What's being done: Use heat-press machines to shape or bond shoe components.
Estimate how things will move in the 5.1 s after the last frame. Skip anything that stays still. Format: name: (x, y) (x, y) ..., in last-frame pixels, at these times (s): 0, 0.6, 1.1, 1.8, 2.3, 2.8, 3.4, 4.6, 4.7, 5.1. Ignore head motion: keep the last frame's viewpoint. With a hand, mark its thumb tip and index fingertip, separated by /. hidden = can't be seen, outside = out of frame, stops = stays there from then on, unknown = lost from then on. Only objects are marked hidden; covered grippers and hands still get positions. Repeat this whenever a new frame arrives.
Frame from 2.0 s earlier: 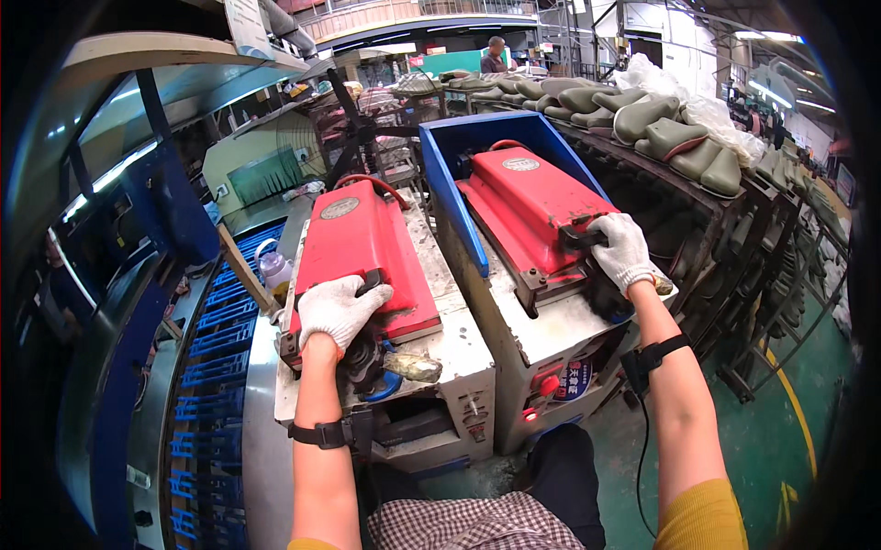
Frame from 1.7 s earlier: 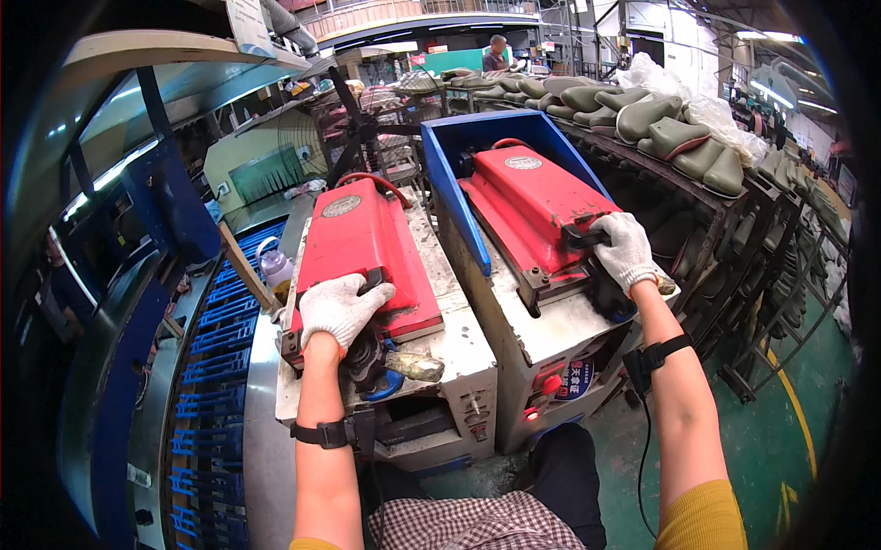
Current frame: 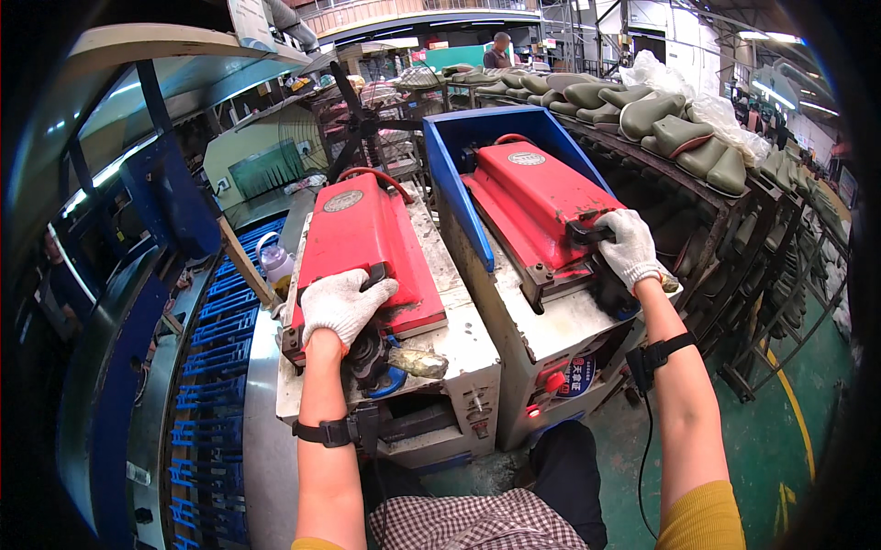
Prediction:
tape-wrapped locking lever: (417, 363) (417, 363) (417, 363) (417, 363) (417, 363) (417, 363) (417, 363) (358, 404) (358, 406) (333, 414)
left hand: (392, 287)/(366, 297) (393, 288)/(368, 294) (394, 288)/(368, 295) (393, 286)/(367, 295) (392, 285)/(368, 296) (390, 289)/(369, 293) (389, 291)/(376, 292) (385, 292)/(370, 304) (386, 294)/(371, 304) (362, 264)/(354, 241)
right hand: (607, 238)/(603, 228) (608, 240)/(603, 228) (608, 239)/(603, 228) (607, 240)/(603, 228) (607, 239)/(603, 228) (528, 274)/(521, 249) (414, 350)/(395, 350) (356, 396)/(354, 373) (355, 397)/(355, 373) (346, 419)/(334, 396)

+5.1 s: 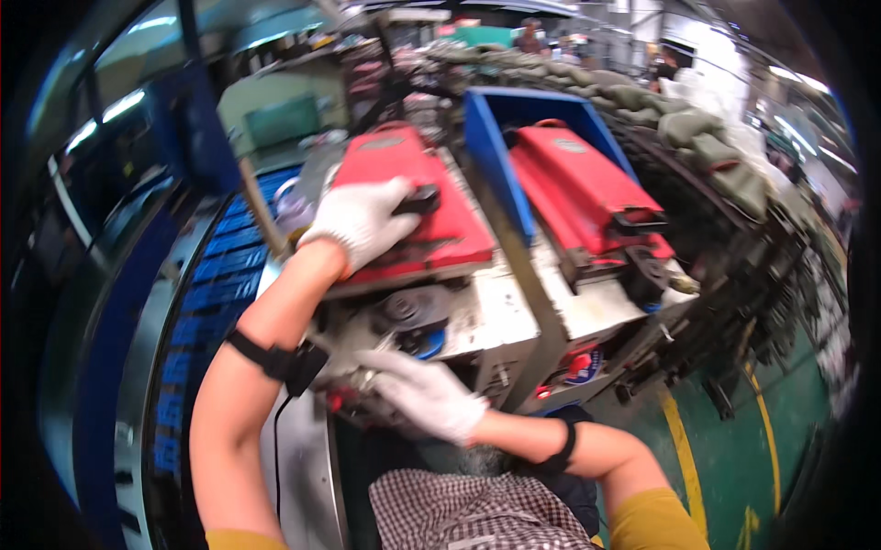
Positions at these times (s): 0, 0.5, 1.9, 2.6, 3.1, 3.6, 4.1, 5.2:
red press lid with black handle: (399, 192) (385, 116) (374, 119) (374, 119) (374, 119) (374, 119) (374, 119) (395, 201)
black shoe on a last: hidden (387, 215) (174, 372) (189, 368) stops
black shoe on a last: hidden hidden hidden (183, 475) (175, 527) (223, 394) (382, 242) hidden
left hand: (408, 221)/(401, 197) (334, 141)/(334, 103) (197, 366)/(176, 374) (155, 497)/(158, 484) (151, 507)/(152, 492) (180, 410)/(195, 387) (280, 228)/(278, 202) (433, 204)/(404, 221)
right hand: (378, 385)/(363, 359) (391, 250)/(398, 206) (501, 262)/(498, 234) (512, 283)/(504, 262) (542, 284)/(533, 269) (321, 357)/(301, 311) (395, 207)/(387, 217) (410, 387)/(394, 382)

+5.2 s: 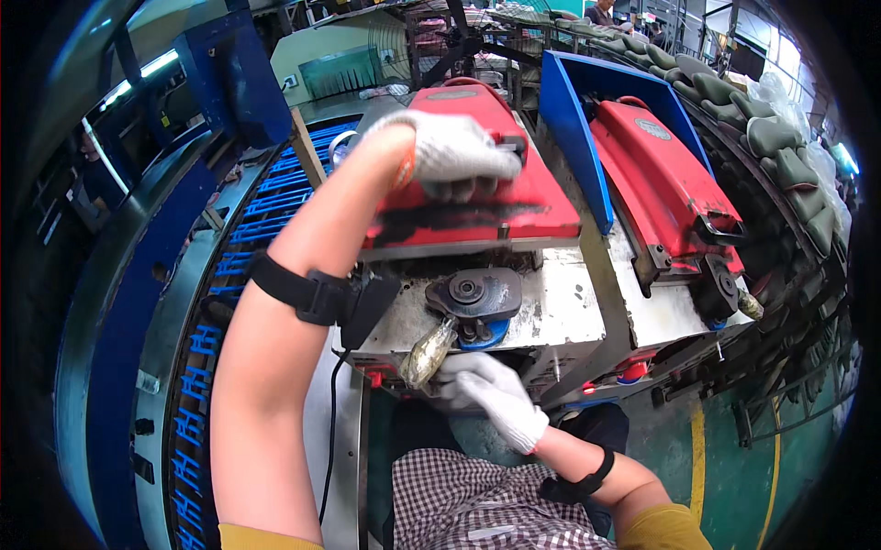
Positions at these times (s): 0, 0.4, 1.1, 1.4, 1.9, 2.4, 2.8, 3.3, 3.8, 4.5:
red press lid with black handle: (663, 179) (663, 179) (663, 179) (663, 179) (675, 168) (699, 75) (666, 88) stops
tape-wrapped locking lever: (428, 353) (420, 357) (534, 329) stops
tape-wrapped locking lever: (749, 304) (749, 304) (749, 304) (742, 296) (727, 331) stops
black shoe on a last: hidden hidden hidden hidden hidden (655, 183) (682, 209) (375, 329) (206, 343) (209, 360)
left hand: (518, 174)/(481, 189) (516, 237)/(488, 249) (503, 202)/(479, 220) (582, 213)/(570, 205) (685, 263)/(692, 222) (727, 96)/(712, 46) (664, 180)/(629, 124) (377, 370)/(390, 336) (222, 342)/(225, 347) (303, 388)/(278, 367)
right hand: (461, 377)/(443, 367) (452, 333)/(408, 328) (672, 294)/(672, 274) (741, 281)/(739, 291) (718, 332)/(726, 311) (653, 225)/(663, 185) (716, 202)/(697, 215) (520, 354)/(489, 292) (528, 310)/(508, 286) (519, 309)/(511, 275)

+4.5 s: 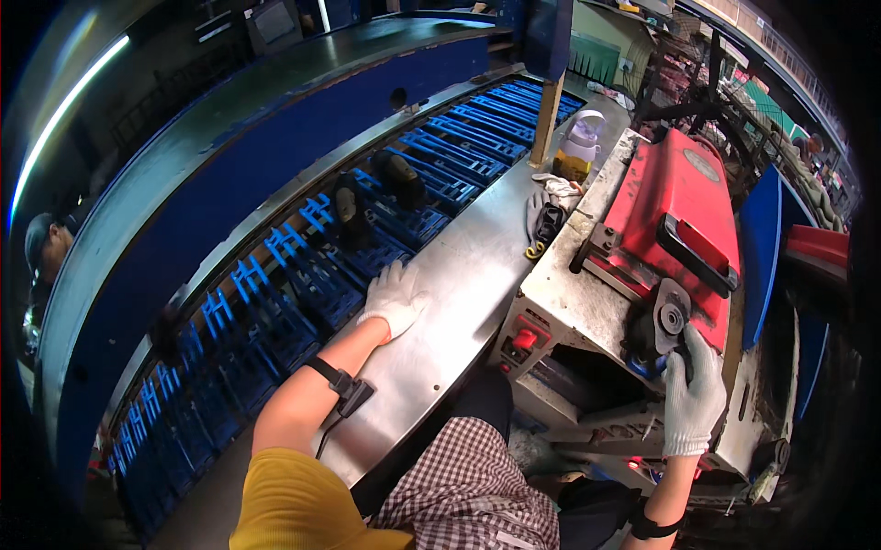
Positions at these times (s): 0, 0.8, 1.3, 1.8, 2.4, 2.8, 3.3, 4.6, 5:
red press lid with black handle: (819, 261) (819, 261) (819, 261) (819, 261) (819, 261) (832, 254) (818, 316) (763, 310) (764, 318)
black shoe on a last: (168, 340) (227, 323) (224, 340) (714, 351) (809, 359) (799, 346) (805, 376) hidden hidden
left hand: (424, 298)/(412, 264) (215, 297)/(201, 331) (206, 340)/(206, 326) (581, 345)/(597, 277) unknown
right hand: (678, 361)/(692, 332) (691, 356)/(700, 330) (667, 349)/(680, 322) (650, 461)/(685, 349) (826, 372)/(819, 364) (772, 384)/(785, 350) (775, 439)/(787, 418) (803, 399)/(803, 394) (803, 398)/(800, 399)

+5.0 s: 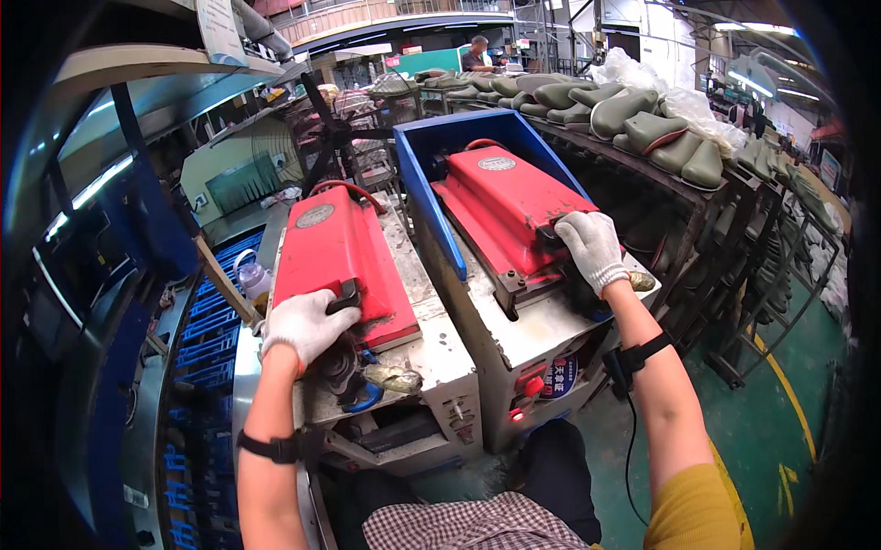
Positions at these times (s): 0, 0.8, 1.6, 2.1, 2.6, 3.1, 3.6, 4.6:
left hand: (356, 315)/(331, 313) (373, 298)/(341, 312) stops

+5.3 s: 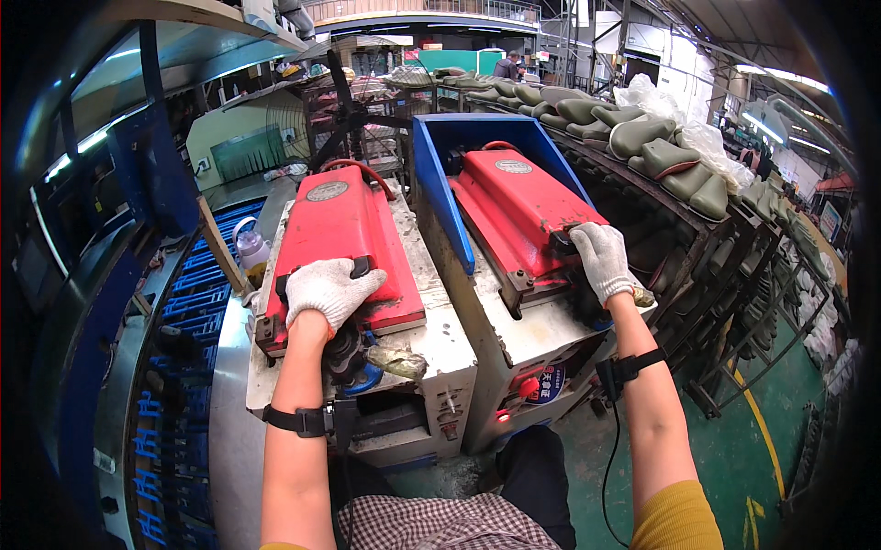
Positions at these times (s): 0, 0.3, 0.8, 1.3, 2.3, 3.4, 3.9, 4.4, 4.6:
red press lid with black handle: (340, 241) (340, 241) (340, 240) (339, 241) (338, 241) (332, 244) (336, 229) (290, 158) (286, 161)
tape-wrapped locking lever: (398, 363) (398, 363) (398, 363) (398, 363) (398, 363) (337, 394) (307, 401) stops
left hand: (383, 278)/(349, 285) (383, 278)/(351, 284) (384, 277)/(350, 285) (383, 277)/(350, 285) (384, 279)/(350, 286) (365, 285)/(349, 287) (332, 204)/(331, 200) (290, 200)/(277, 150) (276, 256)/(255, 204)
right hand: (575, 235)/(576, 236) (576, 235)/(577, 237) (576, 235)/(577, 236) (576, 235)/(577, 236) (560, 246)/(566, 237) (327, 430)/(322, 381) (322, 402)/(310, 369) (314, 281)/(334, 230) (324, 280)/(328, 236)

